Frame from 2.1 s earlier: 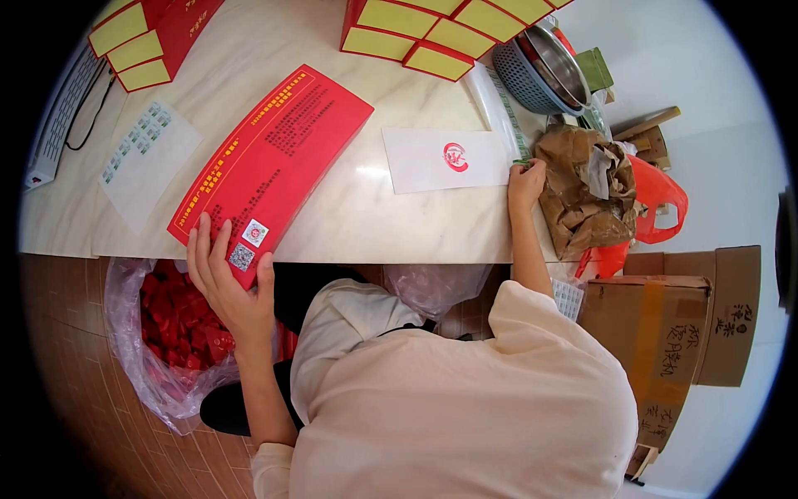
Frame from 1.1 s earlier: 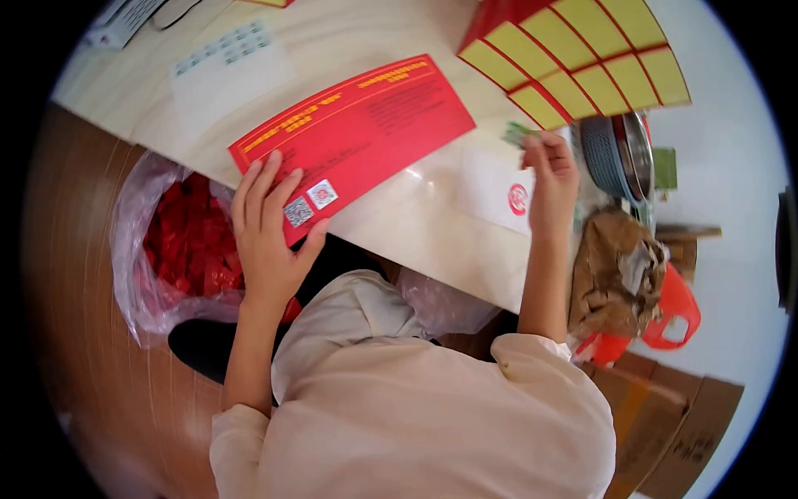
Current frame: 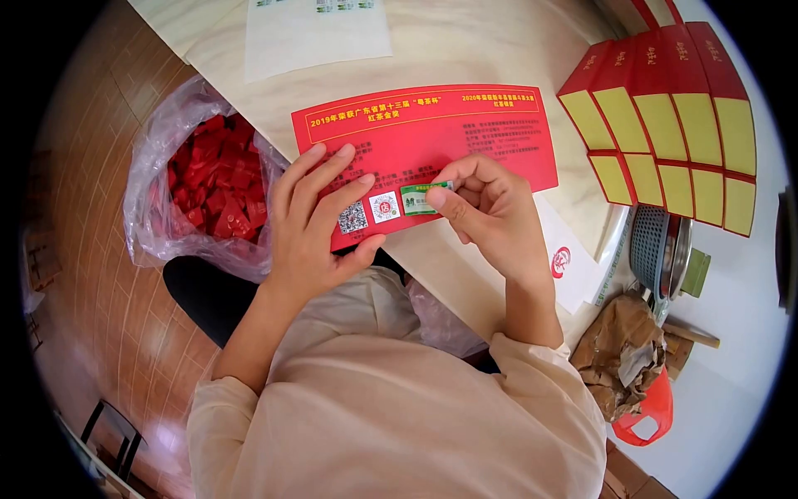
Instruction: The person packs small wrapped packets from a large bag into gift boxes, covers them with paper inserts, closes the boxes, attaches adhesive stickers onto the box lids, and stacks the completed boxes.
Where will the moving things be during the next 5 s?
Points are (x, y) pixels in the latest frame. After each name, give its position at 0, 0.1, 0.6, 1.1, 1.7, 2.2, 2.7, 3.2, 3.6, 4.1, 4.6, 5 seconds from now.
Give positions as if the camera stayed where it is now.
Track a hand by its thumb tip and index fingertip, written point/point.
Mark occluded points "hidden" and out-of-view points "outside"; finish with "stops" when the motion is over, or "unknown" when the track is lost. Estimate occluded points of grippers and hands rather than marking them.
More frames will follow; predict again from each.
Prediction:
red gift box with yellow ends: (424, 150) (425, 150) (426, 150) (427, 149) (427, 146) (423, 150) (427, 155) (455, 190) (469, 235) (668, 42) hidden hidden
green sticker: (424, 198) (423, 200) (424, 199) (423, 198) (422, 200) (433, 195) (441, 210) (441, 210) (441, 210) (441, 210) hidden hidden
left hand: (380, 232)/(363, 178) (380, 232)/(363, 178) (378, 231)/(365, 179) (378, 231)/(365, 179) (372, 241)/(401, 204) (400, 260)/(420, 196) (474, 324)/(515, 282) (365, 182)/(365, 151) (376, 273)/(385, 222) (363, 201)/(385, 161) stops
right hand: (432, 194)/(439, 190) (432, 194)/(439, 190) (430, 194)/(437, 185) (429, 193)/(437, 186) (428, 194)/(439, 191) (527, 133)/(527, 128) (537, 135)/(530, 133) (416, 279)/(422, 243) (457, 304)/(438, 267) (644, 241)/(640, 159) unknown

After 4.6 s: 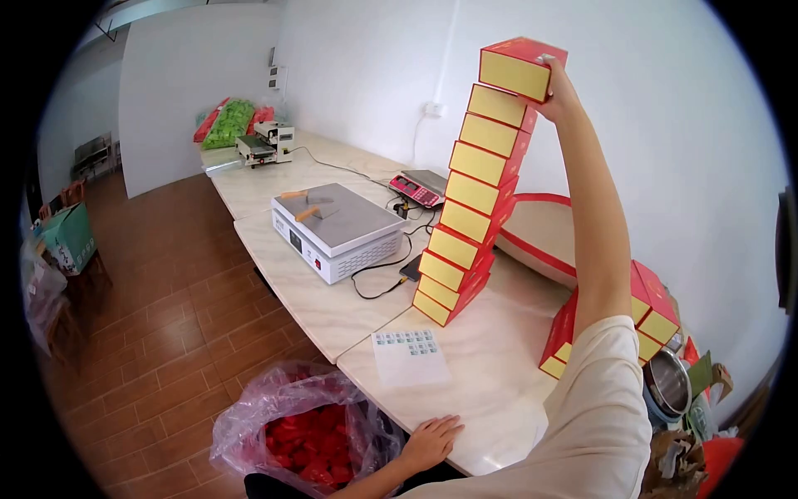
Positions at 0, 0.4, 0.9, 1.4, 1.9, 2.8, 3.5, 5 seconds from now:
red gift box with yellow ends: (521, 67) (505, 71) (508, 79) hidden hidden hidden hidden hidden
red gift box with yellow ends: (636, 293) (636, 293) (636, 293) (619, 281) (609, 284) (461, 418) (481, 403) (456, 390)
left hand: (452, 441)/(462, 425) (452, 440)/(461, 424) (451, 441)/(463, 424) (452, 440)/(464, 425) (451, 441)/(463, 426) (406, 435)/(394, 427) (465, 381)/(429, 343) outside
right hand: (549, 56)/(534, 61) (514, 72)/(544, 79) (536, 98)/(550, 105) (606, 241)/(628, 245) (598, 273)/(620, 257) (535, 389)/(530, 379) (526, 417)/(524, 400) (330, 465)/(331, 453)

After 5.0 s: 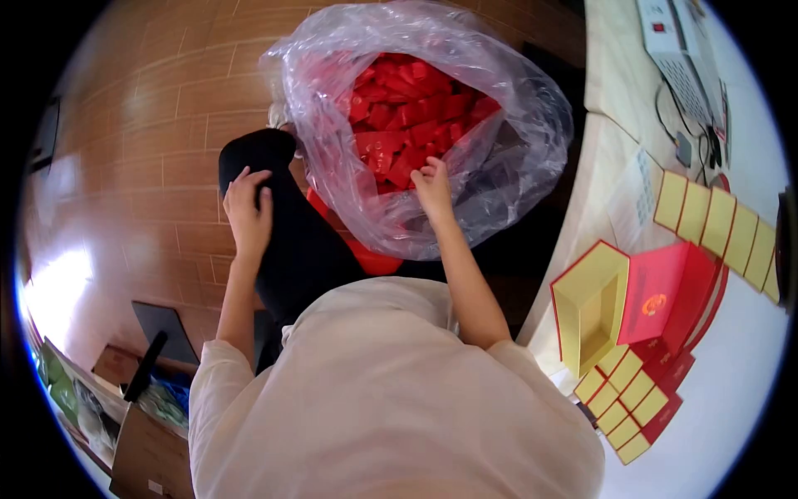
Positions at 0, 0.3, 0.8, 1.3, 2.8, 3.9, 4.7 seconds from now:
bunch of red packets: hidden hidden hidden hidden (441, 187) (438, 187) (423, 195)
left hand: (266, 183)/(268, 169) (269, 165)/(273, 160) (270, 160)/(274, 154) (283, 172)/(285, 169) (426, 149)/(429, 134) (405, 163)/(418, 168) (412, 186)/(414, 166)
right hand: (413, 170)/(428, 156) (419, 137)/(457, 119) (443, 128)/(454, 118) (468, 139)/(484, 125) unknown

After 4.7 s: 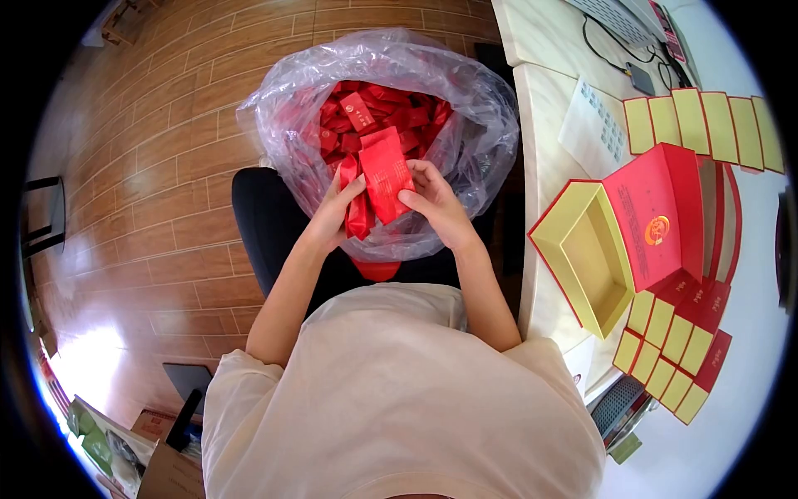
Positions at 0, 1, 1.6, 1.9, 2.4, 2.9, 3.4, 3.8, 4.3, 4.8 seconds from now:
bunch of red packets: (377, 181) (360, 220) (369, 233) (363, 269) (592, 260) (627, 244) (589, 254) (586, 259) (585, 251) (580, 241)
left hand: (363, 174)/(368, 162) (344, 206)/(364, 213) (371, 224)/(356, 190) (363, 258)/(354, 231) (610, 253)/(610, 201) (656, 233)/(646, 208) (624, 224)/(606, 206) (618, 223)/(603, 210) (612, 224)/(613, 209) (585, 249)/(600, 185)
right hand: (398, 195)/(400, 167) (400, 215)/(392, 185) (378, 216)/(381, 187) (370, 257)/(372, 228) (619, 251)/(625, 214) (658, 241)/(653, 222) (616, 231)/(609, 222) (613, 230)/(604, 222) (607, 226)/(607, 233) (613, 227)/(600, 234)

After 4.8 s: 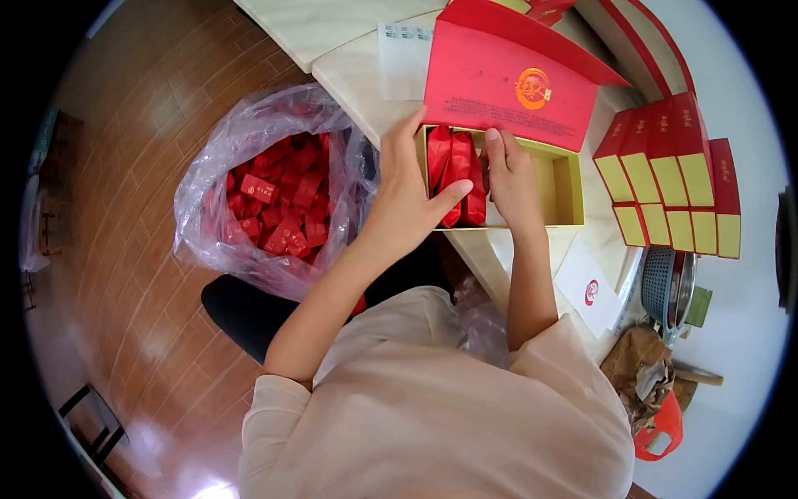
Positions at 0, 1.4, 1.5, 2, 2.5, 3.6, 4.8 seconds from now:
red gift box with yellow ends: (505, 152) (484, 114) stops
bunch of red packets: hidden hidden (258, 185) (247, 215) (249, 235) (242, 226) (250, 225)
left hand: (461, 180)/(423, 112) (244, 247)/(249, 241) (235, 245)/(241, 240) (231, 232)/(241, 233) (245, 226)/(247, 237) (254, 224)/(239, 219) (247, 220)/(247, 225)
right hand: (486, 133)/(485, 148) (263, 199)/(271, 180) (262, 196)/(271, 174) (259, 217)/(251, 220) (285, 243)/(290, 219) (230, 222)/(229, 214) (294, 194)/(303, 172)

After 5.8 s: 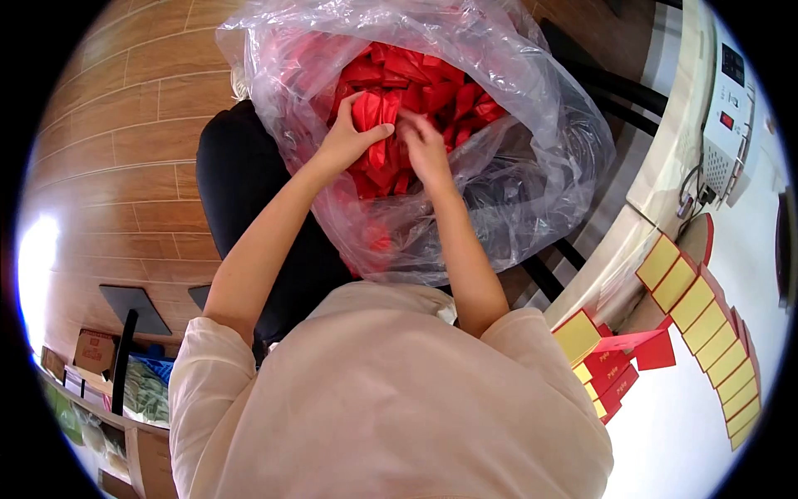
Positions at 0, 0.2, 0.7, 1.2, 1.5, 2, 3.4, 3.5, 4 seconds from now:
red gift box with yellow ends: (601, 343) (601, 343) (601, 343) (601, 343) (601, 343) (601, 343) (601, 343) (601, 343) (590, 364)
bunch of red packets: (377, 119) (379, 123) (382, 127) (382, 123) (381, 125) (500, 298) (566, 369) (565, 368) (571, 359)
left hand: (392, 126)/(359, 94) (394, 131)/(367, 92) (398, 137)/(372, 93) (400, 131)/(372, 93) (403, 128)/(378, 84) (523, 322)/(524, 236) (593, 361)/(606, 355) (594, 359)/(609, 353) (565, 387)/(590, 353)
right hand: (403, 126)/(403, 111) (397, 112)/(403, 87) (403, 101)/(405, 100) (464, 108)/(479, 105) (485, 128)/(495, 121) (554, 299)/(547, 267) (585, 363)/(593, 354) (586, 361)/(592, 355) (584, 366)/(586, 345)

